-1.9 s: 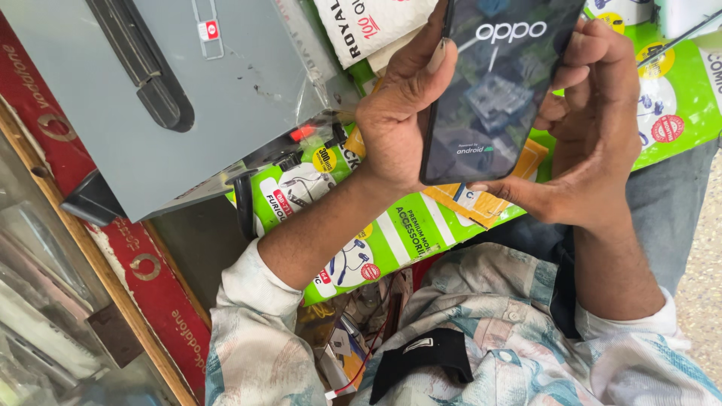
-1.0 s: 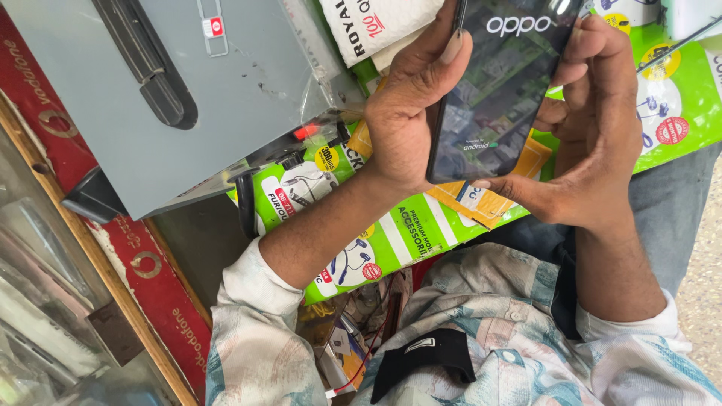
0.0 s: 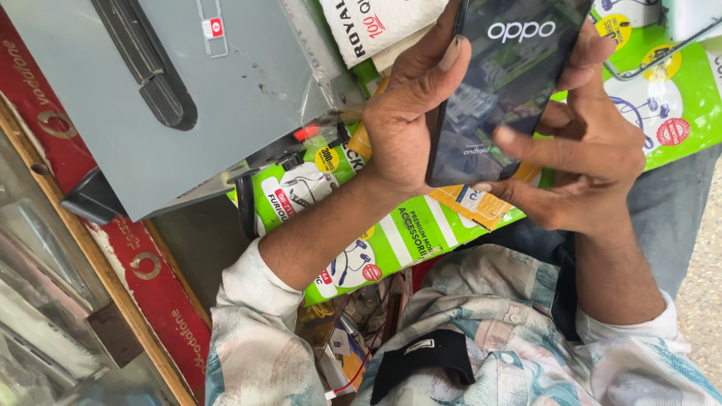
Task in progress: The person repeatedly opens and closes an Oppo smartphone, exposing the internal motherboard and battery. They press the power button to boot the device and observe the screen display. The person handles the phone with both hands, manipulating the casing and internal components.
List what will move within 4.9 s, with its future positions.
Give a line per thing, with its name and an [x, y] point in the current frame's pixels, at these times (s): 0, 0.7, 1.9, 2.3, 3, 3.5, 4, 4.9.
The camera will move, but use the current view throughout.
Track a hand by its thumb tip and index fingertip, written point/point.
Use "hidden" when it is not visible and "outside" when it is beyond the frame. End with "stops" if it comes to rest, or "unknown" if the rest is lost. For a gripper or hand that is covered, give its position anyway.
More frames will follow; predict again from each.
black Oppo smartphone: [503, 77] [499, 75] [513, 78] [516, 78] [514, 77] [518, 71] [532, 54] [531, 56]
left hand: [458, 53]/[497, 14] [448, 57]/[460, 20] [470, 52]/[507, 6] [473, 57]/[502, 13] [464, 65]/[475, 24] [468, 71]/[480, 27] [462, 96]/outside [466, 96]/[515, 3]
right hand: [483, 175]/[504, 132] [475, 175]/[472, 143] [476, 178]/[469, 164] [470, 184]/[504, 98] [473, 183]/[576, 65] [479, 177]/[577, 62] [474, 178]/[573, 69] [478, 177]/[570, 70]

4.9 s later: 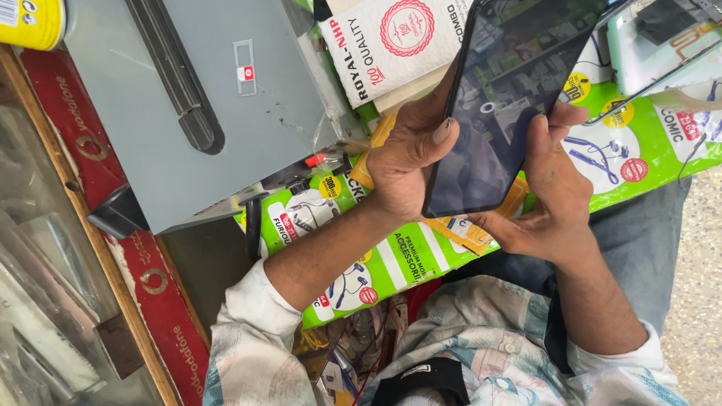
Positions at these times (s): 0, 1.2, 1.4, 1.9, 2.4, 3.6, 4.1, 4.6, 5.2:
black Oppo smartphone: [508, 104] [500, 99] [497, 94] [500, 100] [504, 111] [505, 101] stops
left hand: [452, 134]/[491, 63] [448, 112]/[467, 74] [444, 103]/[459, 67] [450, 102]/[466, 71] [452, 115]/[470, 70] [453, 109]/[469, 69] stops
right hand: [467, 208]/[541, 117] [464, 209]/[537, 111] [465, 210]/[536, 113] [454, 224]/[582, 98] [455, 230]/[568, 121] [456, 227]/[566, 112] stops

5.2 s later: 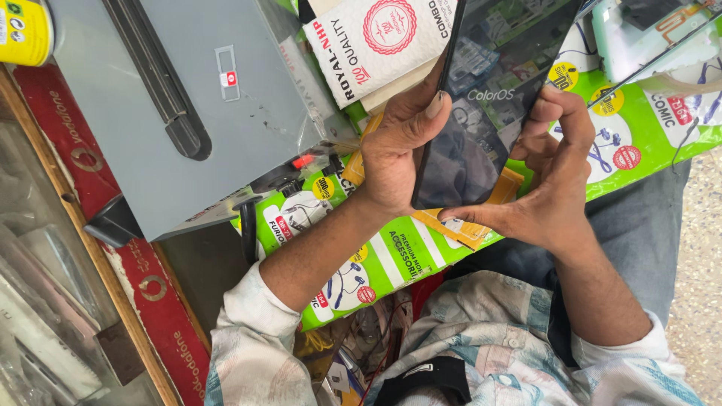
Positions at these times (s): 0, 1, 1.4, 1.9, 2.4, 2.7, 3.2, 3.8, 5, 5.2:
black Oppo smartphone: [491, 95] [493, 94] [492, 94] [465, 111] [462, 98] [474, 117] [504, 96] [477, 115] [480, 132] [480, 128]
left hand: [440, 104]/[455, 65] [442, 102]/[457, 62] [443, 102]/[458, 63] [425, 110]/[447, 55] [453, 121]/[470, 67] [493, 154]/[498, 79] [506, 155]/[548, 92] [504, 149]/[542, 115] [517, 159]/[533, 136] [513, 158]/[533, 135]
right hand: [450, 220]/[554, 104] [451, 218]/[557, 103] [451, 218]/[557, 103] [444, 222]/[547, 100] [441, 204]/[520, 84] [442, 209]/[478, 115] [476, 195]/[487, 176] [567, 127]/[570, 98] [579, 129]/[575, 112] [579, 125]/[575, 108]

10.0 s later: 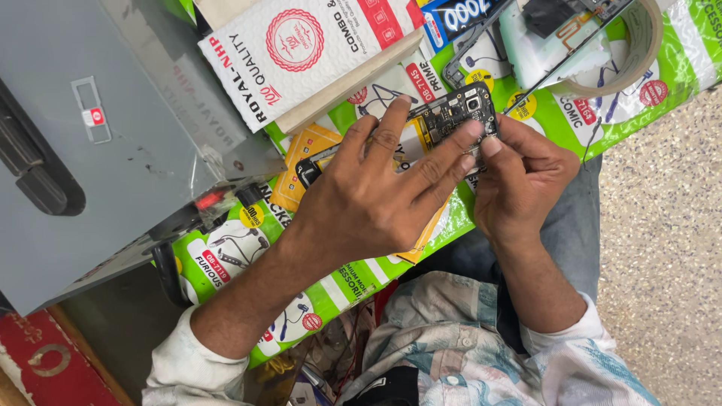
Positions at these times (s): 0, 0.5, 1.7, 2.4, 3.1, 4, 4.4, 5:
black Oppo smartphone: [404, 147] [405, 144] [428, 127] [403, 121] stops
left hand: [444, 180]/[456, 149] [437, 180]/[458, 150] [424, 176]/[442, 115] [347, 131]/[377, 71] [344, 141]/[391, 76] [346, 136]/[385, 78] [345, 136]/[389, 82] [344, 138]/[388, 85]
right hand: [492, 142]/[487, 119] [509, 150]/[497, 116] [538, 163]/[504, 111] [401, 243]/[488, 115] [394, 228]/[464, 114] [396, 229]/[463, 109] stops

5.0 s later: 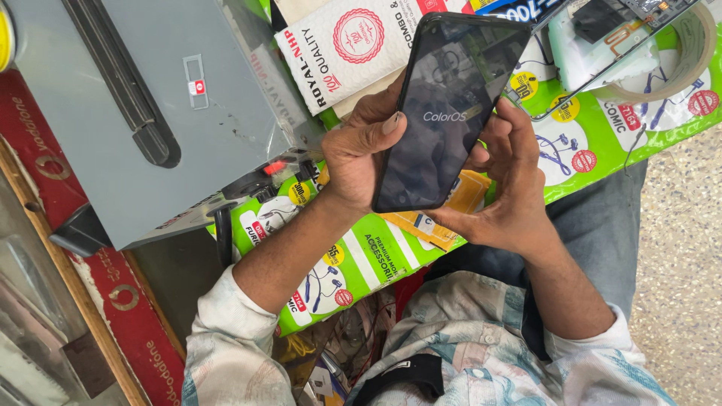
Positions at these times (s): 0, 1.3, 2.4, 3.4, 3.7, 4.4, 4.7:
black Oppo smartphone: [446, 115] [453, 128] [464, 144] [463, 141] [456, 127] stops
left hand: [396, 122]/[439, 78] [423, 164]/[454, 95] [463, 183]/[495, 111] [465, 178]/[493, 105] [420, 153]/[468, 78] [401, 142]/[451, 82] [400, 148]/[453, 81]
right hand: [429, 218]/[504, 105] [425, 207]/[507, 107] [546, 127]/[538, 113] [551, 133]/[559, 110] [468, 201]/[546, 91] [432, 234]/[513, 115] [428, 233]/[507, 105]

